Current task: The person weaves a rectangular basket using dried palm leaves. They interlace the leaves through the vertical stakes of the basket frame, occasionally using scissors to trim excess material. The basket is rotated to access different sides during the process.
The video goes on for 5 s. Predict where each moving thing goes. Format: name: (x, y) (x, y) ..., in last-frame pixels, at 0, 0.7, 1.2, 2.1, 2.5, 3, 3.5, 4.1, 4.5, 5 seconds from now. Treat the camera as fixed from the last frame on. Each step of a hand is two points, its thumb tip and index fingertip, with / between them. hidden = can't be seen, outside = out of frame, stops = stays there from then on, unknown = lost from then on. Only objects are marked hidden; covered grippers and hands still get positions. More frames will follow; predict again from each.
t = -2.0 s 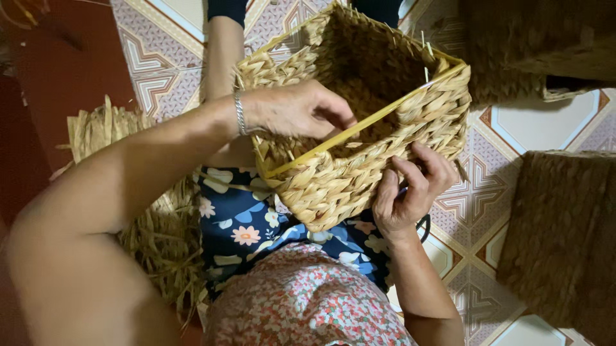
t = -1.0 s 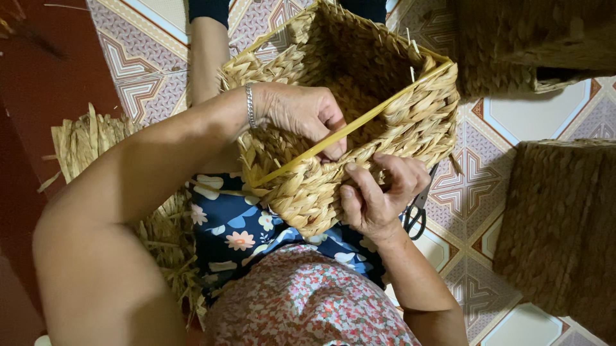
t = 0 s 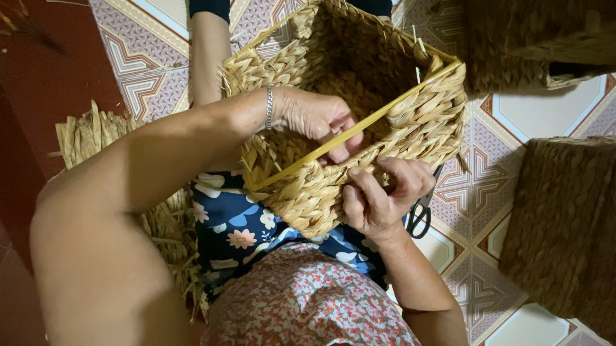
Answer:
rectangular woven basket with yellow rim: (345, 117) (345, 115) (349, 116) (348, 95) (341, 107) (345, 102) (346, 85) (341, 97) stops
left hand: (343, 165)/(345, 157) (337, 151)/(342, 154) (264, 174)/(225, 123) (305, 106)/(233, 57) (260, 104)/(227, 72) (260, 101)/(232, 67) (321, 145)/(317, 130) (311, 133)/(310, 135) (314, 124)/(305, 131) (319, 148)/(312, 126)
right hand: (348, 186)/(354, 176) (346, 185)/(356, 171) (442, 141)/(469, 105) (406, 142)/(416, 117) (429, 134)/(441, 101) (415, 126)/(408, 108) (425, 109)/(410, 103) (415, 119)/(410, 95) (415, 118)/(414, 91) (417, 118)/(418, 90)

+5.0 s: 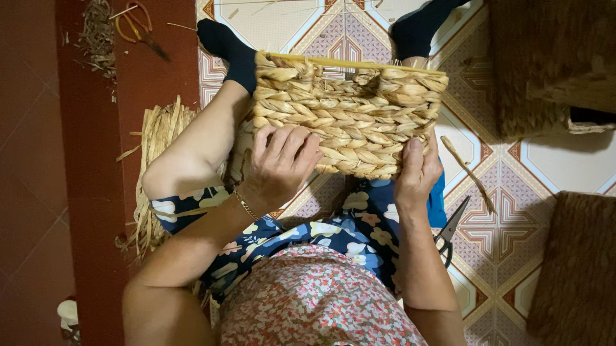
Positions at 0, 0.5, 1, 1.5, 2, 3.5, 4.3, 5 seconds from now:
rectangular woven basket with yellow rim: (348, 115) (347, 119) (343, 119) (293, 86) (263, 77) (348, 136) (318, 135) (359, 143)
single dried leaf strip: (470, 173) (470, 173) (470, 173) (470, 173) (470, 173) (470, 173) (477, 185) (422, 169)
left hand: (322, 155)/(316, 133) (320, 153)/(318, 139) (320, 156)/(316, 136) (322, 158)/(290, 107) (200, 89)/(163, 47) (288, 161)/(248, 128) (270, 175)/(224, 152) (280, 177)/(251, 137)
right hand: (417, 141)/(421, 117) (415, 145)/(423, 122) (412, 145)/(420, 122) (365, 164)/(361, 110) (357, 110)/(363, 98) (304, 221)/(303, 201) (460, 162)/(465, 162) (433, 177)/(432, 173)

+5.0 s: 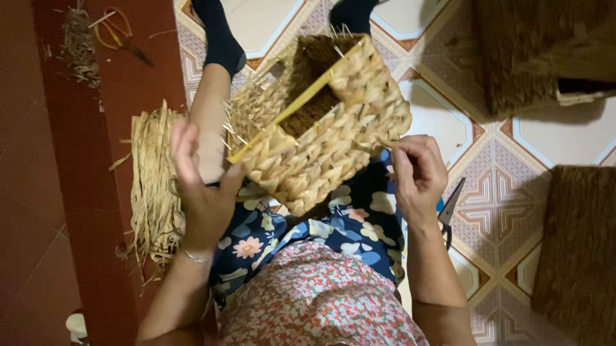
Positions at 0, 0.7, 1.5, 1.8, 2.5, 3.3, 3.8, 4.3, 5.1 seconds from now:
rectangular woven basket with yellow rim: (320, 123) (309, 134) (307, 132) (307, 137) (298, 135) (300, 135) (303, 134) (298, 131) (290, 128)
single dried leaf strip: (387, 144) (364, 129) (358, 125) (352, 124) (348, 119) (382, 136) (443, 156) (392, 142) (330, 115)
left hand: (243, 165)/(207, 127) (336, 116)/(331, 111) (342, 111)/(344, 116) (332, 107)/(348, 108) (341, 119)/(353, 113) (325, 126)/(343, 119) (331, 125)/(330, 123) (321, 133)/(330, 125) (315, 133)/(316, 123)
right hand: (399, 151)/(398, 148) (371, 139)/(367, 125) (351, 139)/(348, 115) (360, 130)/(361, 118) (352, 121)/(359, 114) (419, 160)/(413, 146) (462, 173)/(443, 155) (411, 163)/(408, 148) (324, 97)/(340, 111)

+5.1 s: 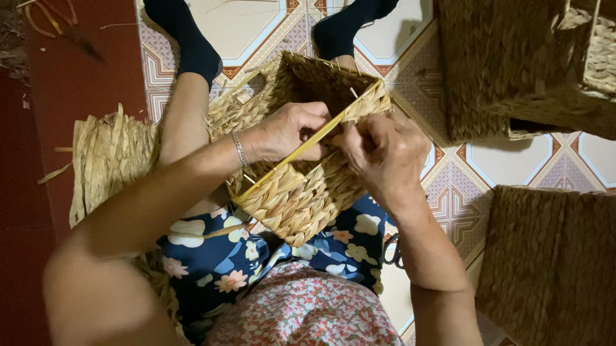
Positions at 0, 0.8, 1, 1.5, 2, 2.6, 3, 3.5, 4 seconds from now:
single dried leaf strip: (346, 136) (364, 147) (365, 148) (364, 145) (364, 143) (363, 137) (359, 123) (356, 108) (350, 154)
left hand: (323, 151)/(325, 141) (327, 142)/(340, 126) (328, 145)/(336, 135) (333, 139)/(340, 132) (332, 144)/(341, 134) (330, 145)/(341, 135) (302, 155)/(305, 127) (330, 154)/(320, 137) (331, 149)/(323, 143)
right hand: (348, 121)/(364, 136) (356, 165)/(348, 149) (350, 161)/(348, 149) (353, 159)/(347, 150) (353, 160)/(348, 151) (349, 153)/(358, 150) (352, 141)/(361, 142) (350, 134)/(356, 133) (360, 171)/(369, 177)

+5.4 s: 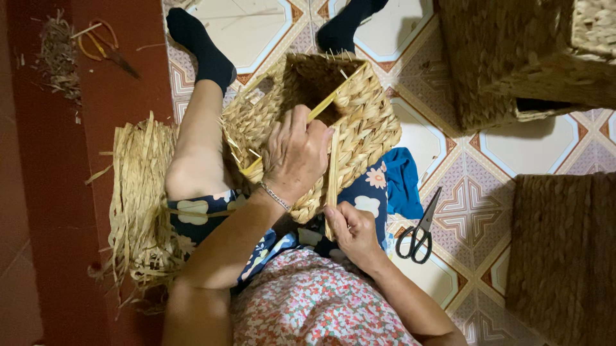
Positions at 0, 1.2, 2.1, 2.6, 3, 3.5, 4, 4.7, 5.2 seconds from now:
rectangular woven basket with yellow rim: (312, 133) (310, 133) (300, 125) stops
single dried leaf strip: (333, 181) (303, 94) (295, 108) (305, 113) (300, 115) (299, 123) (302, 124) (308, 131) (311, 130)
left hand: (331, 132)/(318, 133) (300, 137)/(308, 114) (286, 118)/(294, 99) (306, 121)/(313, 115) (312, 130)/(321, 119) (307, 143)/(321, 128) (311, 135)/(321, 129) (316, 144)/(321, 137) (314, 145)/(324, 137)
right hand: (330, 209)/(336, 223) (306, 158)/(322, 126) (317, 157)/(322, 140) (318, 155)/(323, 140) (317, 157)/(323, 141) (319, 158)/(322, 139) (320, 159)/(324, 143) stops

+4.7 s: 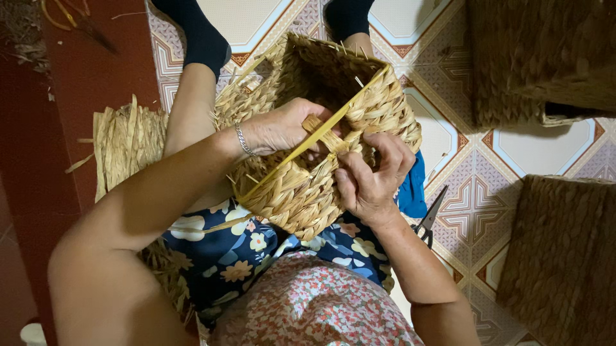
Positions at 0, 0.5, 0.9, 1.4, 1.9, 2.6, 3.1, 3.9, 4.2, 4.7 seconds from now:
single dried leaf strip: (322, 133) (327, 132) (328, 133) (331, 133) (356, 159) (332, 185) (308, 157) (310, 132) (310, 116) (302, 117)
left hand: (332, 148)/(336, 139) (331, 150)/(340, 140) (329, 153)/(333, 139) (332, 146)/(339, 139) (294, 127)/(302, 110) (323, 206)/(334, 185) (303, 167)/(303, 161) (297, 141)/(317, 113) (297, 111)/(307, 73) (292, 114)/(285, 67)
right hand: (339, 169)/(345, 156) (342, 169)/(347, 155) (343, 164)/(353, 153) (343, 155)/(353, 153) (386, 189)/(385, 195) (338, 141)/(337, 128) (343, 140)/(337, 130) (302, 176)/(322, 140) (321, 173)/(332, 139) (320, 183)/(328, 156)

